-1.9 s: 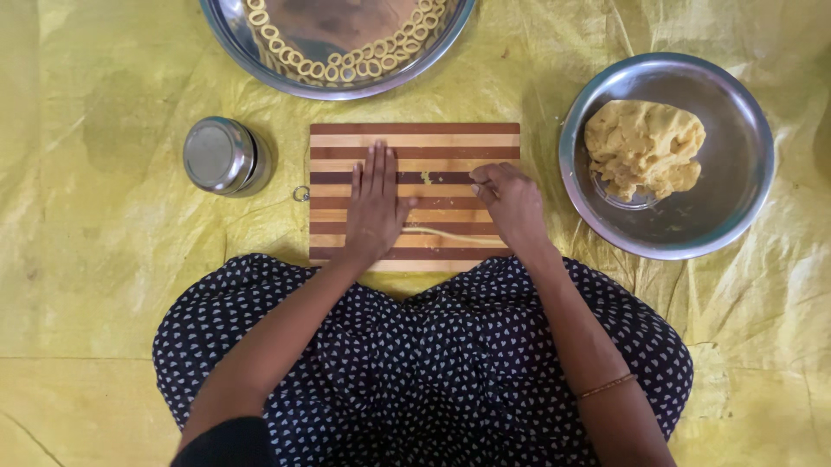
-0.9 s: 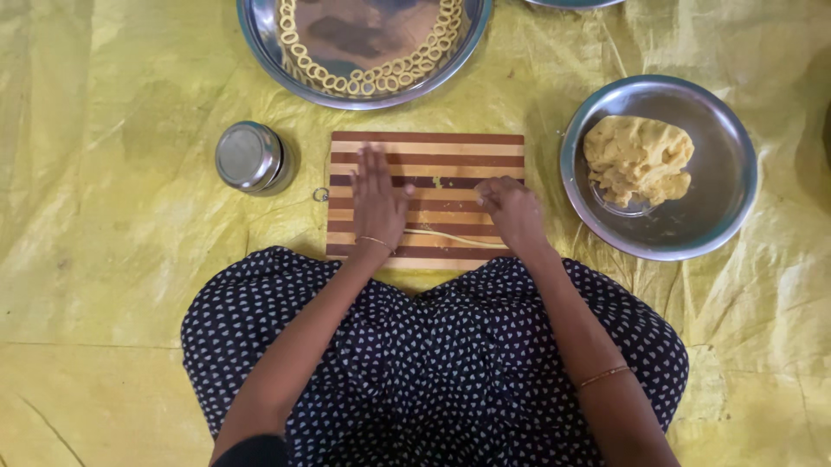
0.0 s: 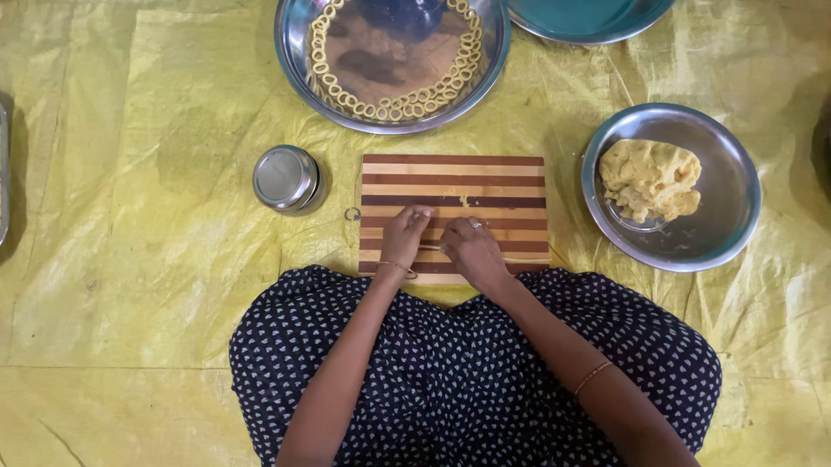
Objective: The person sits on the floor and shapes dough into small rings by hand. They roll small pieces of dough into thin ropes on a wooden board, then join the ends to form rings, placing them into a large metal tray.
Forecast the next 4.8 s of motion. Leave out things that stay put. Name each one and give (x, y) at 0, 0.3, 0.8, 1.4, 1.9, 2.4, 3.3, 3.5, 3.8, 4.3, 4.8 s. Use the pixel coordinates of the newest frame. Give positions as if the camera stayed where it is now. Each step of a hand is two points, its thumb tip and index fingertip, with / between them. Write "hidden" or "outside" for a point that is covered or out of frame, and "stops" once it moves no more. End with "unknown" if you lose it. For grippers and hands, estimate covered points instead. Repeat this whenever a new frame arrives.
thin dough rope: (438, 248) (446, 236) (464, 222) (454, 233) (469, 239) (473, 240) (445, 241) stops
small dough ring: hidden hidden hidden hidden (446, 224) (447, 222) (427, 207) (424, 200) stops
left hand: (427, 213)/(432, 213) (430, 218)/(439, 228) (439, 251)/(444, 248) (439, 226)/(438, 221) (442, 229)/(447, 219) (445, 228)/(450, 220) (427, 209)/(428, 203) (425, 208)/(424, 204) (425, 205)/(426, 202) (422, 198)/(427, 199) (424, 198)/(427, 205)
right hand: (443, 247)/(444, 241) (449, 236)/(449, 233) (468, 224)/(464, 213) (453, 231)/(450, 223) (456, 227)/(457, 216) (460, 226)/(459, 215) (445, 241)/(436, 232) stops

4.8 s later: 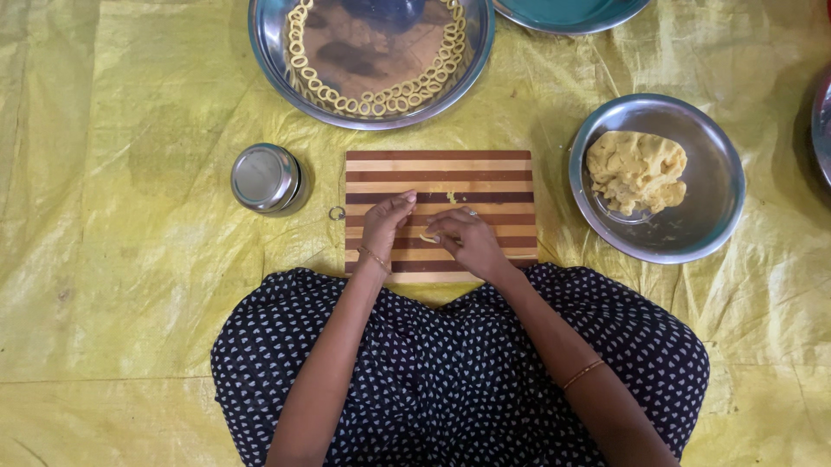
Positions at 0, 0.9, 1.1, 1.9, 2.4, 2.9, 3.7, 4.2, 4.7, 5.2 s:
thin dough rope: (435, 240) (460, 244) stops
small dough ring: (412, 198) (436, 220) (436, 220) (439, 222) (439, 222) (439, 221) (435, 217) stops
left hand: (413, 196)/(417, 203) (435, 221)/(439, 221) (433, 220)/(435, 218) (436, 224)/(435, 222) (433, 219)/(436, 217) (436, 221)/(436, 220) (432, 213)/(437, 206) (430, 217)/(432, 212) stops
right hand: (437, 240)/(428, 231) (447, 222)/(442, 214) (448, 221)/(444, 215) (444, 222)/(442, 218) (450, 212)/(443, 201) (444, 222)/(442, 201) stops

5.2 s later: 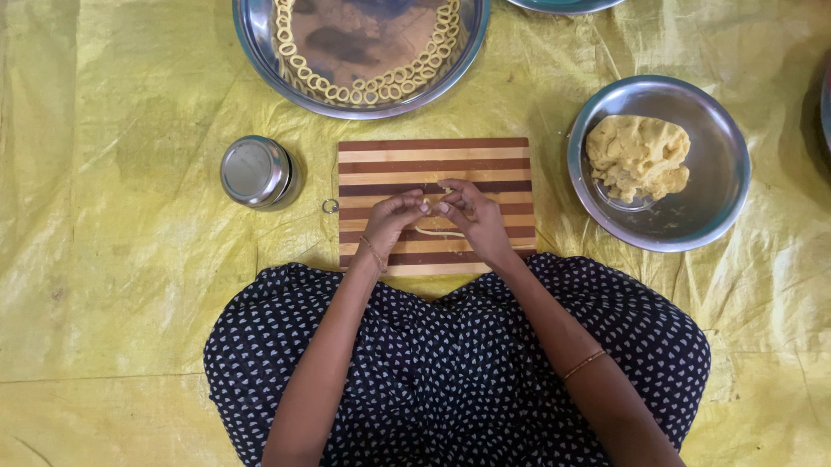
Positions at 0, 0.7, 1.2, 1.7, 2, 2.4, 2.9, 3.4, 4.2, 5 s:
thin dough rope: (456, 235) (456, 235) (456, 235) (456, 235) (456, 235) (456, 235) (468, 240) (469, 243) (463, 235) (477, 235)
small dough ring: (428, 205) (429, 212) (441, 207) (359, 73) (357, 86) hidden hidden hidden hidden hidden
left hand: (425, 207)/(428, 205) (426, 216)/(424, 216) (405, 190)/(406, 190) (398, 186)/(398, 175) (395, 181)/(397, 173) (390, 179)/(394, 173) (412, 231)/(419, 228) (419, 238)/(422, 232) (408, 226)/(412, 227) (459, 232)/(441, 198)
right hand: (441, 206)/(440, 183) (436, 223)/(429, 205) (447, 211)/(438, 196) (374, 77)/(356, 60) (368, 83)/(341, 67) (382, 92)/(357, 68) (513, 260)/(511, 242) (516, 242)/(513, 240) (504, 242)/(506, 232) (510, 233)/(509, 218)

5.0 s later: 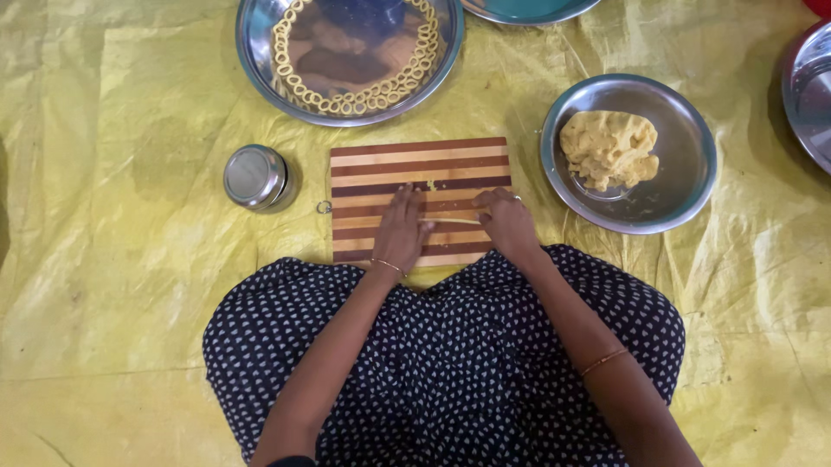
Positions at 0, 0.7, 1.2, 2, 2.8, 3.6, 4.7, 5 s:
thin dough rope: (449, 221) (448, 180) (448, 230) (423, 211) (433, 200) (434, 216) (424, 208) (417, 213)
small dough ring: hidden hidden hidden hidden hidden (425, 215) (414, 207) (411, 200)
left hand: (434, 219)/(416, 189) (447, 155)/(424, 122) (438, 226)/(413, 186) (416, 214)/(424, 216) (418, 226)/(421, 226) (423, 222)/(425, 213) (408, 206)/(414, 203) (413, 206)/(414, 201)
right hand: (480, 217)/(478, 204) (473, 202)/(472, 192) (472, 212)/(468, 200) (435, 219)/(434, 215) (442, 210)/(440, 203) (434, 220)/(434, 213) (424, 230)/(416, 225) (420, 241)/(412, 236)

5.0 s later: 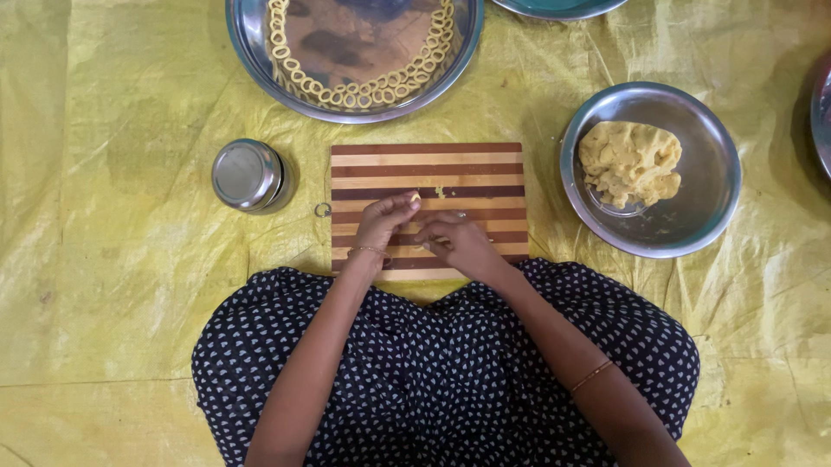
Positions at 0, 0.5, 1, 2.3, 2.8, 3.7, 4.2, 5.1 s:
small dough ring: (415, 197) (454, 224) (447, 228) (445, 216) (444, 222) (423, 198) (420, 196) (435, 210)
left hand: (418, 205)/(418, 198) (447, 234)/(453, 219) (443, 250)/(450, 228) (444, 237)/(445, 217) (443, 235)/(445, 216) (416, 202)/(426, 196) (417, 197)/(425, 198) (429, 214)/(435, 211)
right hand: (426, 247)/(417, 241) (454, 198)/(448, 188) (487, 209)/(492, 198) (470, 210)/(473, 204) (453, 216)/(456, 212) (553, 195)/(571, 181) (551, 196)/(574, 177) (441, 224)/(430, 204)

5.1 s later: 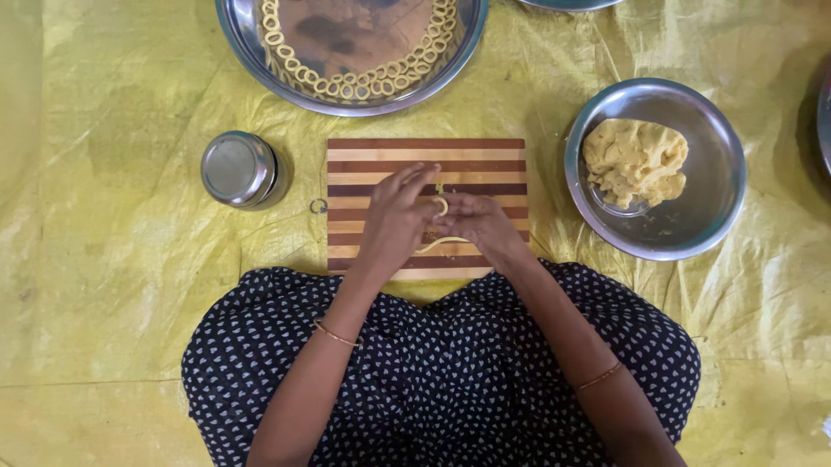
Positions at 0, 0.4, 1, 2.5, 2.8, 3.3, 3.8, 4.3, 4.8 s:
small dough ring: (440, 206) (441, 213) (351, 59) (345, 48) hidden hidden hidden hidden hidden
left hand: (434, 211)/(440, 207) (401, 182)/(406, 175) (372, 162)/(375, 148) (374, 148)/(380, 137) (373, 147)/(379, 136) (372, 149)/(377, 136) (374, 155)/(377, 142) (408, 231)/(415, 223) (386, 279)/(391, 260)
right hand: (446, 221)/(434, 199) (454, 217)/(440, 195) (361, 54)/(357, 30) (350, 52)/(348, 45) (346, 42)/(345, 39) (354, 45)/(343, 48) (421, 174)/(424, 168) (495, 253)/(492, 239) (507, 263)/(504, 247)

